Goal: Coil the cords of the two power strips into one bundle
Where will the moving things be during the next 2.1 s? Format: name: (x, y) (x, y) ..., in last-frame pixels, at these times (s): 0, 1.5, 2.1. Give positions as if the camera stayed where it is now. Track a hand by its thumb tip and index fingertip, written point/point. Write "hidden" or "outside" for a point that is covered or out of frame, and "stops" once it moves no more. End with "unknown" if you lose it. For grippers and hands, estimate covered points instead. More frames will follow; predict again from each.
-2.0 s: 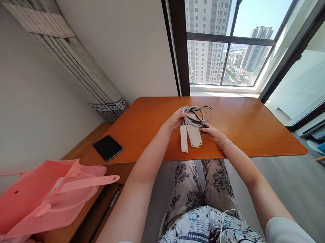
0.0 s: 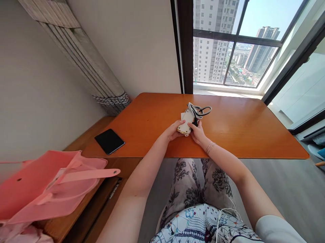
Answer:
bundle of two white power strips with cords: (189, 122) hidden (147, 112)
right hand: (188, 123)/(194, 118) (195, 137)/(195, 135) (195, 137)/(194, 135)

